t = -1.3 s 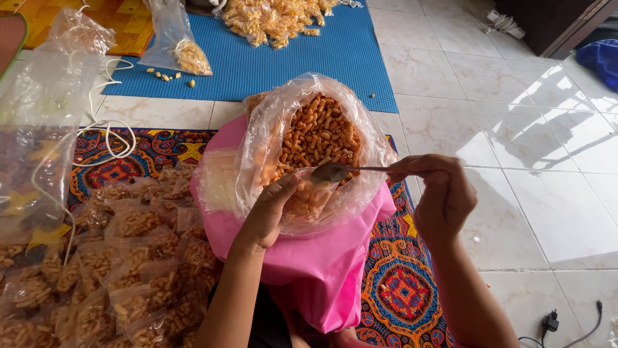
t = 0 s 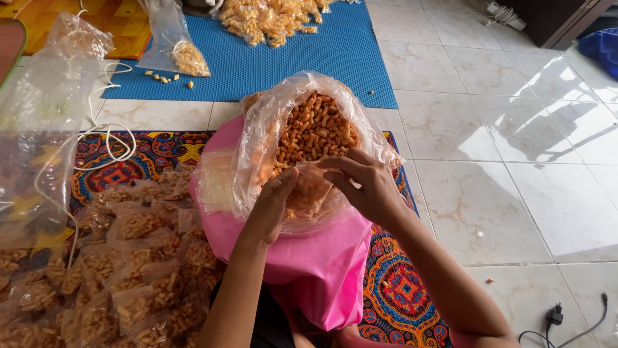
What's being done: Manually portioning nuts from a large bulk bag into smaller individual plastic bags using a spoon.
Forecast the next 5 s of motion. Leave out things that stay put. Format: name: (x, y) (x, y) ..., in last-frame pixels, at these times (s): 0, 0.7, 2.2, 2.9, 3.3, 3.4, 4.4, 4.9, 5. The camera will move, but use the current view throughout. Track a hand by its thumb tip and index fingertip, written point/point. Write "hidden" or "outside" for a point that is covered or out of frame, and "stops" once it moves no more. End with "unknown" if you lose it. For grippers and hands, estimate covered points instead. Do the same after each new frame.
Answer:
metal spoon: hidden hidden hidden hidden (410, 203) (407, 199) (377, 199) (390, 193) (388, 191)
small plastic bag filled with nuts: (308, 192) (305, 200) (307, 221) (177, 277) (123, 312) stops
single loose nut: hidden hidden hidden (232, 292) (232, 292) (232, 292) (295, 175) hidden hidden
left hand: (293, 171)/(309, 178) (305, 180)/(319, 181) (305, 213)/(307, 210) (157, 267)/(161, 258) (125, 308)/(110, 289) (214, 297)/(205, 279) (291, 196)/(288, 183) (234, 161)/(229, 154) (225, 174)/(215, 172)
right hand: (326, 172)/(321, 165) (317, 187)/(316, 185) (330, 206)/(329, 211) (348, 211)/(343, 209) (379, 188)/(374, 189) (377, 184)/(371, 185) (350, 186)/(347, 192) (365, 180)/(360, 181) (364, 180)/(361, 180)

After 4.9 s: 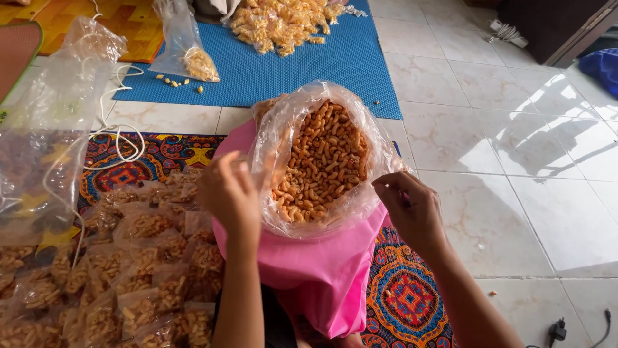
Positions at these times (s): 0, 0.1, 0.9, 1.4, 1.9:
metal spoon: (405, 198) (403, 197) (396, 196) (388, 203) hidden
small empty clear plastic bag: (234, 178) (234, 177) (237, 170) (227, 173) (284, 194)
left hand: (250, 163)/(245, 156) (238, 176)/(229, 173) (248, 184)/(239, 189) (219, 179)/(217, 179) (261, 201)/(274, 195)
right hand: (380, 185)/(375, 186) (379, 184)/(375, 185) (368, 184)/(367, 189) (409, 170)/(386, 166) (348, 202)/(344, 200)

